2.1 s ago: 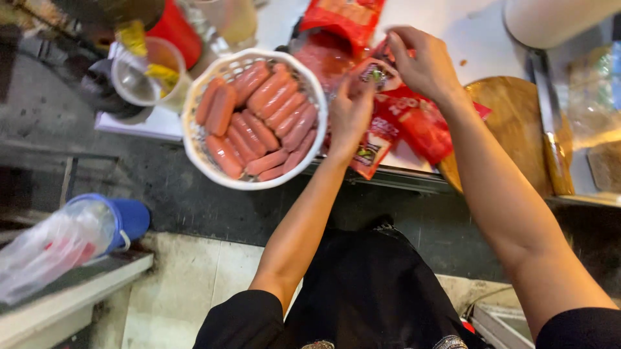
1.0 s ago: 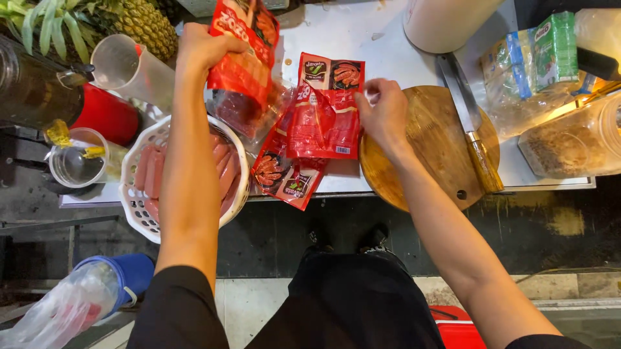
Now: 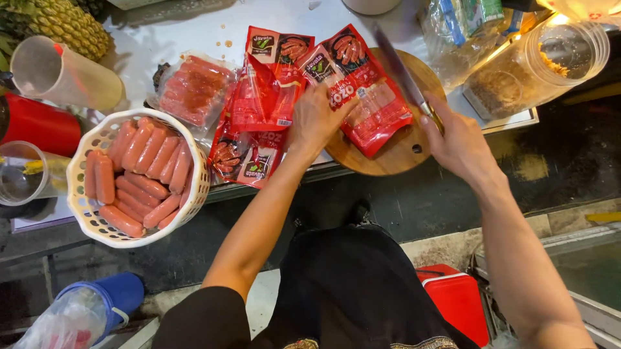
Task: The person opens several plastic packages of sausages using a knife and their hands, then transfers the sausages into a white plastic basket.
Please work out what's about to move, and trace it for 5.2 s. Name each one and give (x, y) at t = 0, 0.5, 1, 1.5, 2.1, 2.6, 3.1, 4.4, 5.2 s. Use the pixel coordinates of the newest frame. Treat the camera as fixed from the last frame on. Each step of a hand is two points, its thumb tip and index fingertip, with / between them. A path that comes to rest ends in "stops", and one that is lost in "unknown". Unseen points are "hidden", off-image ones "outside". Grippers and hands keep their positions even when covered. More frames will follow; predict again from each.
red Zozo sausage package: (357, 89) (353, 94) (354, 97) (360, 91) (367, 87) (375, 83) (375, 83) (347, 82) (337, 75)
wooden-handled knife: (412, 85) (405, 147) (401, 159) (438, 103) (432, 80) stops
left hand: (357, 103)/(333, 97) (369, 145)/(338, 73) (371, 147)/(340, 74) (360, 149)/(369, 102) (349, 131)/(366, 107) (403, 169)/(408, 151) (390, 109)/(388, 102) (348, 135)/(360, 97) (336, 114)/(351, 105)
right hand: (424, 120)/(430, 93) (433, 182)/(431, 150) (434, 195)/(432, 161) (445, 130)/(449, 100) (406, 155)/(416, 154) (428, 154)/(428, 150) (441, 162)/(436, 165) (367, 103)/(368, 86) (357, 100)/(352, 76)

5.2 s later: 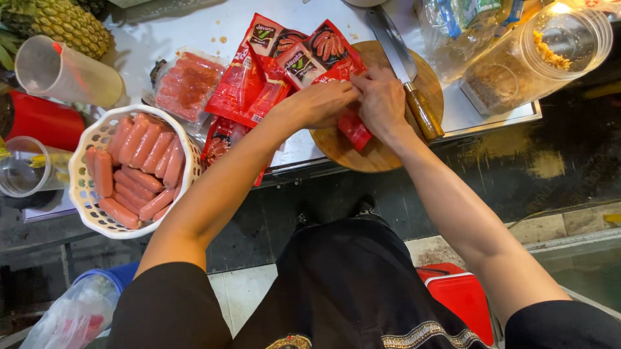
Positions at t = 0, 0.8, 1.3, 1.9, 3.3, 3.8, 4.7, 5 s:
red Zozo sausage package: (332, 78) (324, 79) (328, 85) (329, 87) (305, 105) (205, 120) (222, 114) (215, 134)
handful of pink sausages: hidden hidden hidden (310, 84) (280, 85) (198, 115) (212, 86) (181, 92)
left hand: (335, 116)/(349, 106) (317, 91)/(304, 90) (301, 85)/(298, 89) (303, 101)/(301, 109) (270, 87)/(284, 77) (174, 114)/(184, 105) (182, 92)/(180, 83) (156, 96)/(158, 80)
right hand: (355, 101)/(350, 78) (342, 81)/(340, 51) (306, 78)/(306, 73) (347, 44)/(346, 40) (289, 109)/(301, 102) (204, 136)/(216, 127) (202, 114)/(199, 94) (169, 109)/(173, 103)

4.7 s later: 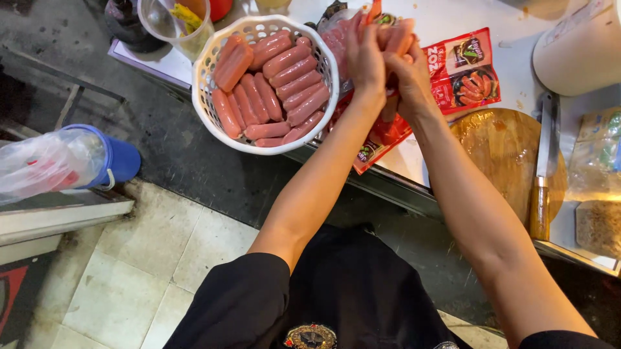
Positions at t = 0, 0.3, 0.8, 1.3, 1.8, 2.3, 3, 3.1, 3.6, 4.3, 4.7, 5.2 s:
red Zozo sausage package: (390, 73) (379, 86) (368, 67) (368, 57) (388, 52) (421, 74) (421, 82) (423, 84) (419, 82) (429, 78) (439, 85) (461, 66)
handful of pink sausages: (396, 41) (376, 25) (275, 54) (255, 83) (251, 82) (251, 82) (251, 82) (251, 82) (251, 82) (251, 82) (251, 82) hidden
handful of pink sausages: (484, 142) (484, 142) (484, 142) hidden hidden hidden hidden hidden (428, 72) (443, 66) (414, 26) (263, 62)
left hand: (367, 24)/(364, 14) (353, 10)/outside (258, 60)/(253, 35) (298, 70)/(278, 45) (373, 100)/(350, 81) (409, 61)/(395, 50) (420, 125)/(394, 122) (418, 125)/(402, 125) (399, 97)/(393, 95) (390, 91)/(384, 94) (399, 84)/(386, 84) (249, 78)/(233, 49)
right hand: (379, 59)/(384, 39) (371, 34)/(371, 30) (265, 68)/(274, 36) (361, 63)/(358, 55) (376, 64)/(371, 46) (420, 77)/(420, 86) (417, 94)/(438, 63) (425, 101)/(420, 70) (424, 107)/(418, 56) (431, 96)/(440, 54) (401, 51)/(409, 24) (255, 82)/(260, 35)

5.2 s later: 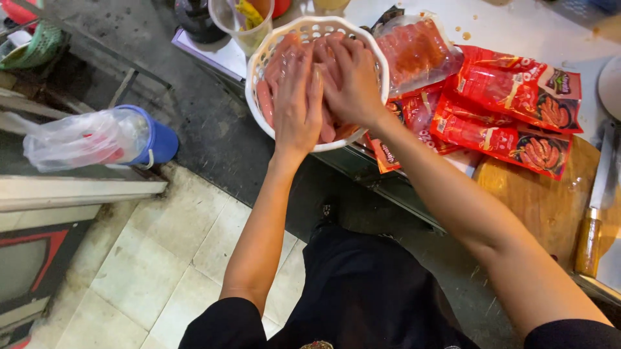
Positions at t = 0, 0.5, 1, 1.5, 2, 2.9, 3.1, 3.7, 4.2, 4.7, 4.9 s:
wooden-handled knife: (597, 202) (597, 202) (597, 202) (597, 202) (597, 202) outside outside outside outside outside outside
clear plastic sausage pack: (415, 53) (419, 51) (434, 24) (533, 102) (567, 175) (552, 180) (549, 179) (555, 181) (575, 192) (543, 188) (542, 188)
handful of pink sausages: (328, 66) (344, 78) (340, 84) stops
left hand: (316, 80)/(305, 51) (334, 92)/(330, 60) (332, 88)/(327, 63) (506, 85)/(497, 42) (551, 223)/(580, 152) (526, 211)/(555, 145) (521, 210)/(553, 146) (521, 211)/(553, 146) (524, 210)/(596, 162) (525, 188)/(585, 183) (520, 190)/(580, 180)
right hand: (316, 85)/(329, 39) (413, 87)/(418, 70) (459, 25)/(458, 36) outside/(602, 92) (593, 214)/(592, 204) (619, 294)/outside (620, 292)/outside outside outside (595, 231)/outside (587, 204)/(618, 189)

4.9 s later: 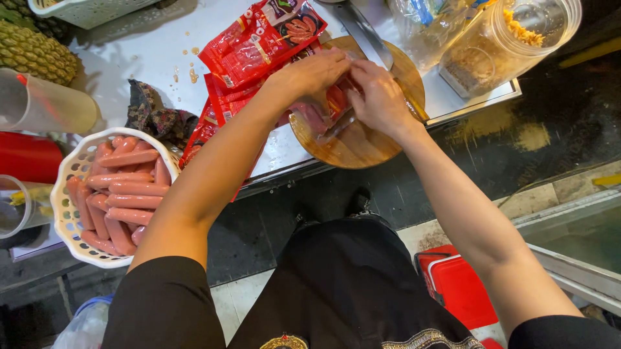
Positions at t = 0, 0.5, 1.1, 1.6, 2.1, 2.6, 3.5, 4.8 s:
wooden-handled knife: (380, 53) (380, 53) (380, 53) (380, 53) (380, 53) (380, 53) (341, 89) (366, 70)
clear plastic sausage pack: (330, 102) (330, 99) (329, 106) (325, 101) (326, 99) (331, 89) (319, 94) (322, 96)
left hand: (323, 116)/(343, 72) (329, 125)/(336, 89) (331, 129)/(338, 106) (325, 127)/(330, 90) (328, 127)/(326, 93) (332, 101)/(329, 75) (316, 86)/(307, 89) (312, 86)/(304, 85)
right hand: (350, 90)/(350, 63) (353, 90)/(343, 76) (346, 97)/(343, 78) (332, 89)/(333, 73) (341, 85)/(349, 72) (353, 84)/(359, 82) (353, 109)/(358, 106) (373, 99)/(374, 72)

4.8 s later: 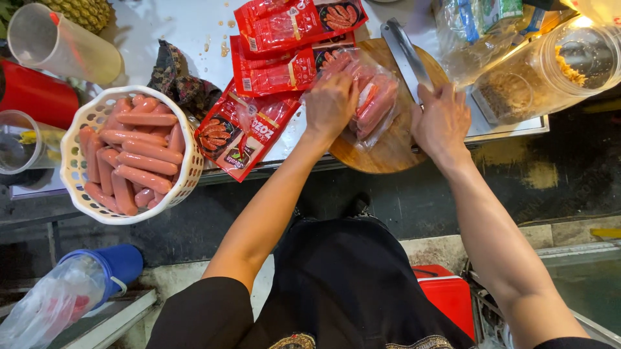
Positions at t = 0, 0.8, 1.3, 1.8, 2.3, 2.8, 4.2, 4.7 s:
wooden-handled knife: (417, 80) (420, 94) (420, 94) (407, 83) (361, 103) (359, 98) (408, 92) (408, 92)
clear plastic sausage pack: (365, 97) (342, 113) (344, 110) (349, 103) (340, 117) stops
left hand: (357, 85)/(349, 82) (337, 89)/(338, 82) (340, 101)/(337, 87) (336, 99)/(335, 79) (329, 92)/(331, 84) (333, 93)/(335, 83) (319, 87)/(321, 81) (336, 83)/(327, 61)
right hand: (415, 109)/(421, 83) (358, 74)/(355, 74) (359, 83)/(357, 81) (407, 99)/(412, 77) (366, 116)/(373, 104) (364, 104)/(369, 94) (349, 73)/(347, 68) (348, 79)/(347, 64)

